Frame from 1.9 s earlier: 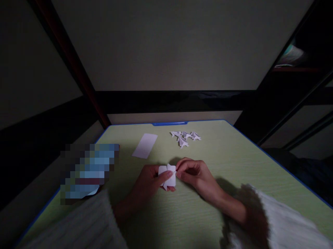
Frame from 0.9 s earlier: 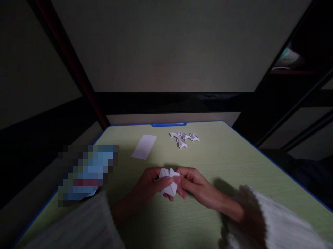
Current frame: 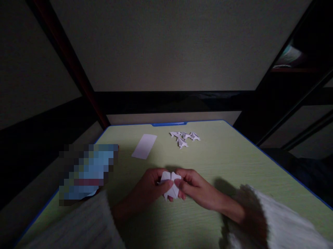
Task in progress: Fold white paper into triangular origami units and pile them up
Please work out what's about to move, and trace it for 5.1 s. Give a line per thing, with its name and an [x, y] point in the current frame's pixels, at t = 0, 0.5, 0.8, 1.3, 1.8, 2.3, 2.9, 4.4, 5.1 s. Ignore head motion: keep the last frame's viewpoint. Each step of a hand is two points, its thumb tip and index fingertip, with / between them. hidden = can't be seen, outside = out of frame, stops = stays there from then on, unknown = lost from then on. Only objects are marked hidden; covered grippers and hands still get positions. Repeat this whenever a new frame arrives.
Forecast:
white folded origami paper: [171, 185] [170, 182] [170, 183] [172, 182] [169, 180] [167, 176] [171, 185] [169, 168] [169, 171]
left hand: [176, 183]/[174, 187] [174, 180]/[175, 184] [175, 180]/[174, 186] [176, 180]/[175, 185] [175, 179]/[174, 184] [172, 173]/[173, 179] [177, 184]/[175, 188] [173, 168]/[174, 168] [173, 174]/[174, 168]
right hand: [172, 181]/[177, 192] [173, 179]/[177, 189] [173, 181]/[176, 191] [179, 182]/[177, 190] [173, 178]/[179, 187] [180, 174]/[179, 179] [172, 180]/[179, 189] [179, 176]/[169, 174] [174, 188]/[170, 182]

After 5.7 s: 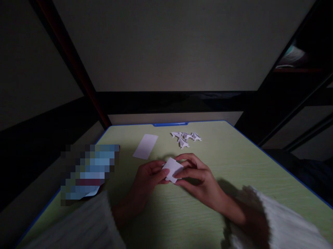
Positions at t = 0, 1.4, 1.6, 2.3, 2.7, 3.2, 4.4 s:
white folded origami paper: [173, 169] [170, 167] [172, 169] [175, 168] [176, 173] [175, 175] [175, 177]
left hand: [172, 170]/[169, 165] [172, 174]/[164, 159] [172, 175]/[165, 159] [175, 177]/[169, 160] [176, 183]/[170, 161] [176, 185]/[169, 172] [172, 173]/[173, 171]
right hand: [177, 183]/[173, 182] [177, 170]/[181, 172] [173, 178]/[176, 182] [176, 175]/[179, 181] [174, 179]/[174, 182] [175, 175]/[178, 168] [176, 171]/[178, 181]

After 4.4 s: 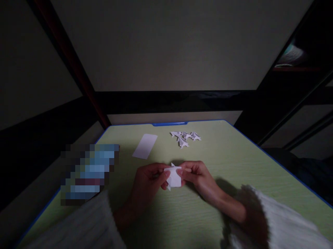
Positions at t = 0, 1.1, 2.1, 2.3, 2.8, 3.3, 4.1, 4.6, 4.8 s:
white folded origami paper: [174, 176] [175, 178] [177, 182] [175, 181] [178, 182] [176, 175] [177, 177] [178, 181] [179, 182]
left hand: [171, 172]/[172, 170] [171, 174]/[173, 175] [172, 181]/[177, 183] [169, 171]/[174, 176] [176, 177]/[178, 188] [174, 171]/[176, 182] [175, 175]/[176, 186] [175, 178]/[176, 191] [176, 178]/[175, 192]
right hand: [175, 171]/[178, 180] [178, 168]/[178, 178] [177, 170]/[180, 180] [176, 171]/[180, 181] [177, 171]/[178, 181] [172, 182]/[182, 175] [172, 182]/[180, 176] [172, 179]/[178, 178] [173, 179]/[180, 180]

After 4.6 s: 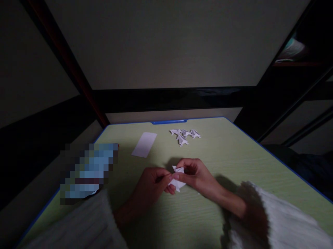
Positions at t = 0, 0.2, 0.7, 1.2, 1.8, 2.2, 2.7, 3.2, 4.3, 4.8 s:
white folded origami paper: [178, 178] [179, 179] [179, 180] [176, 182] [179, 174] [177, 172] [177, 171] [177, 171] [178, 172] [179, 175]
left hand: [175, 175]/[176, 188] [175, 176]/[175, 189] [173, 176]/[174, 187] [174, 177]/[172, 189] [173, 176]/[176, 180] [176, 178]/[177, 182] [175, 178]/[178, 184] [175, 180]/[178, 185] [175, 179]/[176, 187] [175, 180]/[175, 190]
right hand: [171, 176]/[178, 175] [173, 176]/[180, 177] [178, 165]/[180, 179] [174, 174]/[178, 184] [179, 164]/[180, 174] [175, 171]/[179, 172] [175, 171]/[178, 176] [175, 174]/[179, 178] [175, 175]/[181, 178] [173, 176]/[178, 178]

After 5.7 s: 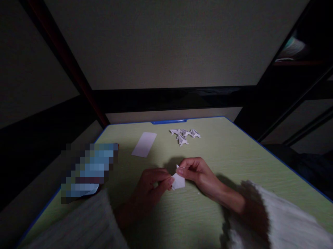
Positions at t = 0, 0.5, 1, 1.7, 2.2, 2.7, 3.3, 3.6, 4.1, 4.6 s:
white folded origami paper: [178, 179] [179, 181] [177, 172] [169, 172] [172, 169] [173, 169] [173, 167] [172, 166] [173, 165] [170, 169]
left hand: [173, 178]/[172, 196] [174, 181]/[170, 193] [171, 174]/[166, 182] [164, 163]/[163, 172] [167, 165]/[163, 167] [170, 167]/[168, 169] [172, 166]/[169, 168] [166, 163]/[165, 165] [169, 171]/[174, 167] [170, 171]/[170, 165]
right hand: [175, 170]/[180, 177] [175, 172]/[180, 179] [177, 169]/[177, 162] [172, 183]/[176, 163] [171, 178]/[178, 169] [174, 168]/[178, 165] [174, 170]/[172, 160] [173, 170]/[172, 161] [174, 170]/[176, 165] [172, 173]/[174, 167]

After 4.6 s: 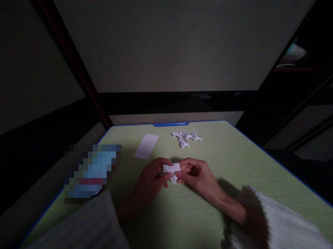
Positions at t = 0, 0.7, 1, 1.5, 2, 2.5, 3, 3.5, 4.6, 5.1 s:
left hand: [172, 174]/[172, 168] [172, 166]/[171, 169] [171, 165]/[171, 168] [172, 167]/[169, 172] [172, 166]/[170, 176] [176, 169]/[175, 177] [173, 173]/[169, 184] [170, 167]/[169, 176] [176, 179]/[172, 170] [175, 181]/[174, 168]
right hand: [174, 176]/[176, 170] [176, 171]/[174, 163] [177, 172]/[172, 168] [178, 174]/[173, 176] [177, 176]/[175, 182] [176, 176]/[175, 184] [173, 177]/[178, 188] [171, 178]/[176, 180] [178, 175]/[178, 178] [176, 176]/[175, 176]

